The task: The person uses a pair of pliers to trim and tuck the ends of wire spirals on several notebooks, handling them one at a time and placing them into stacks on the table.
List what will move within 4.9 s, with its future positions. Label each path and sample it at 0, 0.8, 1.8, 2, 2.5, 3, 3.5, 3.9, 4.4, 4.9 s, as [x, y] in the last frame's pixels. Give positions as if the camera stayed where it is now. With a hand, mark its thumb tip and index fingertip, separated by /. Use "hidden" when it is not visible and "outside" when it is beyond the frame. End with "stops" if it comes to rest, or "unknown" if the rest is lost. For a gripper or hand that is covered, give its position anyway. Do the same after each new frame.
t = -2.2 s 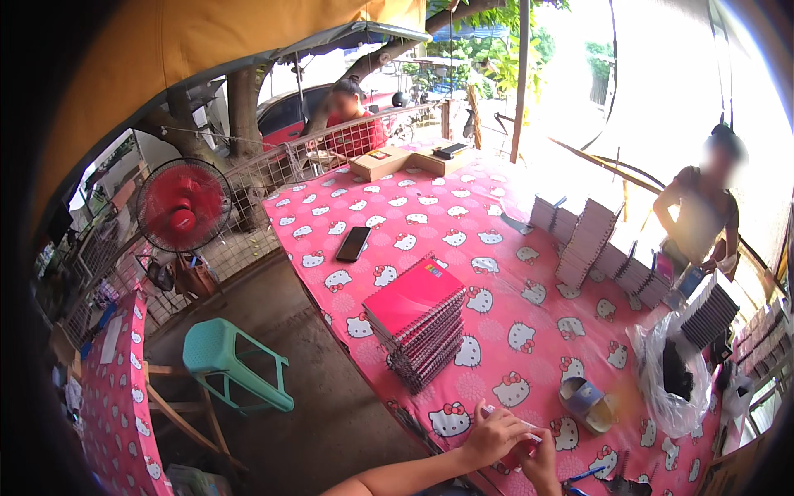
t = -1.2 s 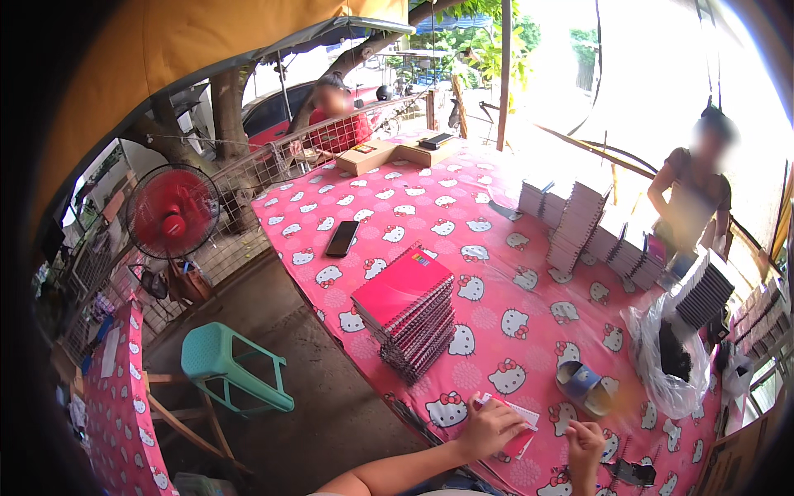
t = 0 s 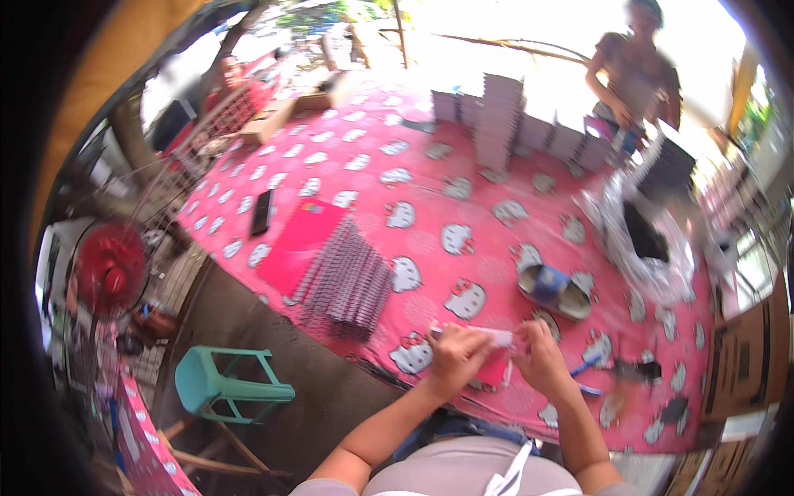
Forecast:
pink notebook: [486, 339] [479, 339] [488, 348] [481, 351] [477, 349] [481, 350] [490, 327] [489, 332] [313, 224] [304, 242]
pink notebook: [491, 370] [491, 370] [491, 370] [491, 370] [491, 370] [491, 370] [491, 370] [491, 370] [491, 370] [480, 350]
blue slide sandal: [553, 291] [553, 291] [519, 324] [506, 322] [502, 312] [553, 283] [557, 307] stops
blue-handled pliers: [583, 377] [583, 377] [583, 377] [583, 377] [583, 377] [583, 377] [557, 385] [498, 383] [555, 375] [565, 390]
black wire spiral: [511, 343] [526, 351] [527, 355] [515, 354] [495, 343] [484, 337] [493, 325] [491, 330] [281, 189] [281, 228]
left hand: [490, 347]/[488, 338] [489, 351]/[489, 341] [486, 349]/[488, 325] [471, 342]/[472, 324] [452, 337]/[454, 317] [451, 341]/[453, 329] [483, 347]/[475, 343] [475, 356]/[476, 350] [252, 249]/[247, 259] [246, 294]/[223, 274]
right hand: [507, 352]/[514, 339] [504, 350]/[511, 345] [536, 342]/[535, 320] [526, 333]/[526, 311] [508, 328]/[507, 308] [562, 310]/[566, 288] [541, 392]/[555, 368] [481, 384]/[493, 365] [547, 369]/[558, 359] [500, 350]/[505, 323]

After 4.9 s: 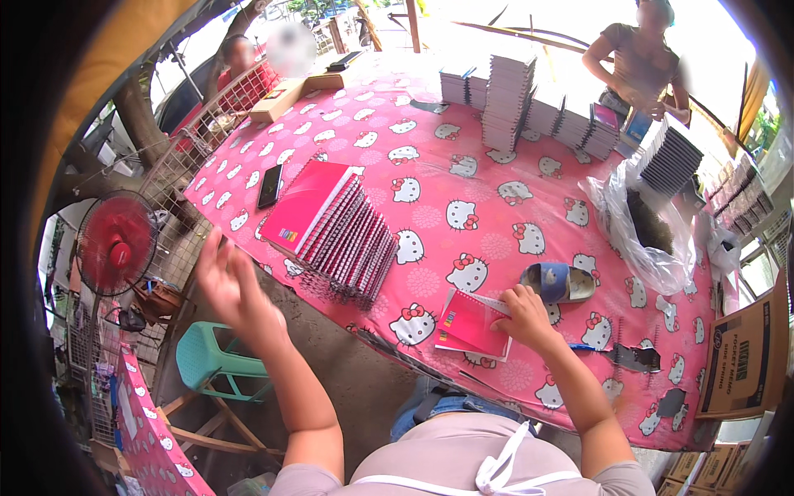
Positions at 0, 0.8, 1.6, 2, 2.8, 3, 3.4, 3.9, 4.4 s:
pink notebook: [475, 321] [450, 332] [458, 338] [457, 338] [451, 345] [450, 343] [449, 351] [453, 348] [456, 348]
left hand: [246, 254]/[225, 236] [467, 334]/[470, 306] [493, 327]/[489, 321] [495, 327]/[492, 318] [493, 326]/[493, 318] [493, 324]/[495, 314] [492, 329]/[497, 315] [484, 330]/[492, 313] [485, 330]/[487, 317]
right hand: [496, 327]/[502, 300] [490, 330]/[499, 325] [621, 323]/[624, 322] [577, 314]/[579, 308] [506, 334]/[512, 322] [507, 328]/[514, 320] [504, 328]/[511, 321] [497, 331]/[508, 326] [550, 302]/[566, 278]

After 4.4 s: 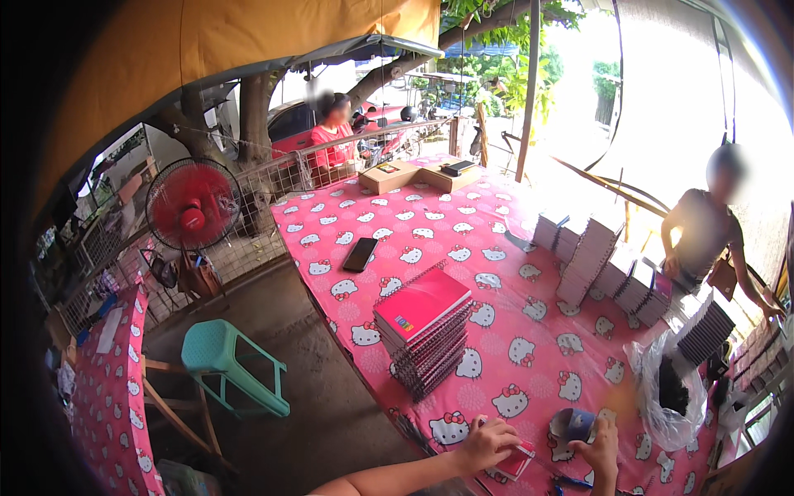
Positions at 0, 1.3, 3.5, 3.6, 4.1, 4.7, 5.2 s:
pink notebook: [511, 450] [507, 451] [493, 439] [492, 440] [456, 420] [422, 312] [420, 303]
pink notebook: [510, 469] [510, 469] [510, 469] [510, 469] [510, 469] [510, 469] [500, 446]
blue slide sandal: [578, 427] [536, 430] [572, 437] stops
black wire spiral: [537, 456] [536, 455] [498, 439] [496, 439] [456, 422] [449, 329] [439, 318]
left hand: [512, 450]/[518, 440] [496, 441]/[506, 427] [494, 443]/[502, 434] [494, 443]/[502, 433] [451, 430]/[452, 403] [352, 296]/[380, 286] [323, 389]/[342, 361]
right hand: [571, 442]/[591, 425] [532, 446]/[547, 417] [504, 442]/[509, 436] [503, 442]/[508, 437] [467, 427]/[460, 414] [459, 285]/[465, 275] [511, 451]/[521, 421]

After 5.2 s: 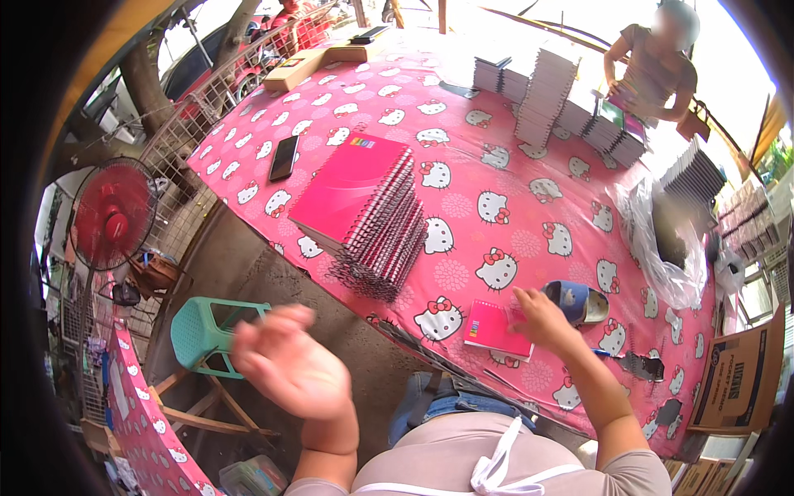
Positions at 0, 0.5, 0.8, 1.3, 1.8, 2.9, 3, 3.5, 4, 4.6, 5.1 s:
pink notebook: [499, 329] [518, 328] [510, 333] [518, 331] [520, 331] [521, 332] [521, 333] [519, 332] [525, 337] [524, 311] [522, 316]
left hand: [255, 360]/[259, 314] [487, 325]/[495, 294] [492, 328]/[497, 304] [518, 326]/[518, 319] [520, 326]/[520, 319] [522, 327]/[524, 315] [522, 330]/[525, 317] [519, 328]/[524, 316] [522, 328]/[527, 315] [524, 316]/[522, 305] [519, 327]/[525, 321]
right hand: [513, 327]/[514, 290] [522, 330]/[533, 319] [510, 332]/[524, 325] [567, 321]/[581, 308] [605, 329]/[611, 326] [544, 328]/[547, 321] [542, 330]/[547, 324] [533, 330]/[540, 320] [543, 328]/[545, 323] [539, 322]/[540, 306] [545, 336]/[549, 323]

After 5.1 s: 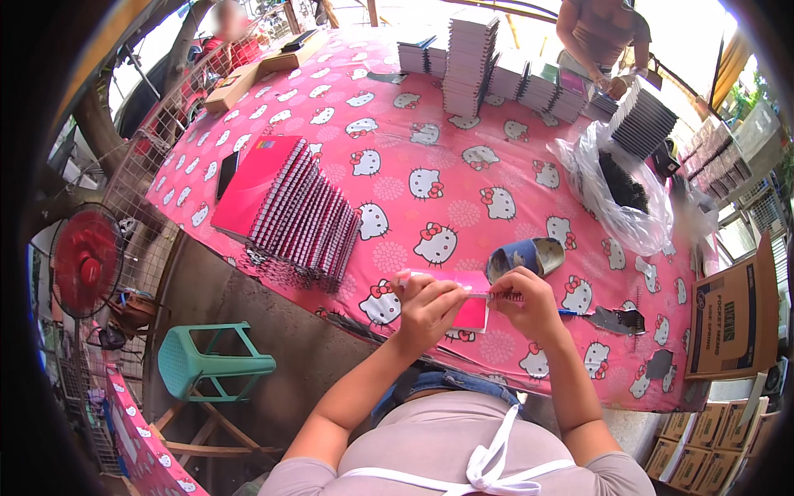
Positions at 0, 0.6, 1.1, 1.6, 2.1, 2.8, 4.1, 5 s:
black wire spiral: [506, 296] [504, 315] [499, 312] [487, 290] [486, 291] [487, 288] [486, 283] [479, 287]
left hand: [463, 298]/[466, 290] [457, 317]/[466, 317] [456, 321]/[465, 314] [464, 297]/[460, 282] [469, 293]/[460, 287] [473, 291]/[465, 285] [470, 286]/[462, 281] [465, 290]/[459, 283]
right hand: [494, 304]/[495, 290] [504, 312]/[506, 308] [498, 318]/[498, 310] [484, 296]/[482, 285] [483, 297]/[479, 286] [486, 293]/[485, 280] [489, 289]/[490, 280] [483, 290]/[479, 282]

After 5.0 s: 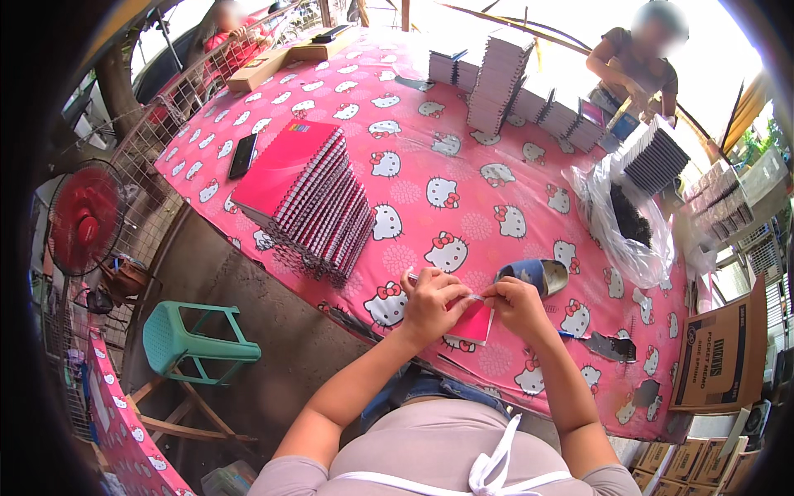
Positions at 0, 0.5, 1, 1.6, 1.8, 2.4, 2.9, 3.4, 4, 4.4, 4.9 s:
blue slide sandal: [533, 278] [533, 278] [533, 278] [533, 278] [533, 278] [533, 278] [533, 278] [527, 281] [508, 299] [500, 291] [498, 264]
black wire spiral: [486, 299] [487, 299] [486, 300] [492, 301] [492, 303] [488, 301] [482, 303] [502, 325] [493, 321] [487, 318] [469, 289]
left hand: [472, 301]/[466, 293] [472, 302]/[468, 294] [473, 304]/[469, 296] [475, 307]/[474, 299] [476, 306]/[472, 297] [471, 306]/[468, 296] [465, 310]/[466, 297] [468, 317]/[471, 304] [467, 314]/[467, 300] [449, 307]/[452, 294] [449, 287]/[448, 260]
right hand: [489, 303]/[487, 295] [487, 303]/[485, 293] [488, 303]/[488, 294] [494, 305]/[496, 300] [493, 301]/[494, 299] [487, 309]/[488, 297] [479, 306]/[485, 296] [540, 286]/[549, 262] [514, 308]/[516, 284] [501, 309]/[504, 285] [496, 281]/[495, 258]

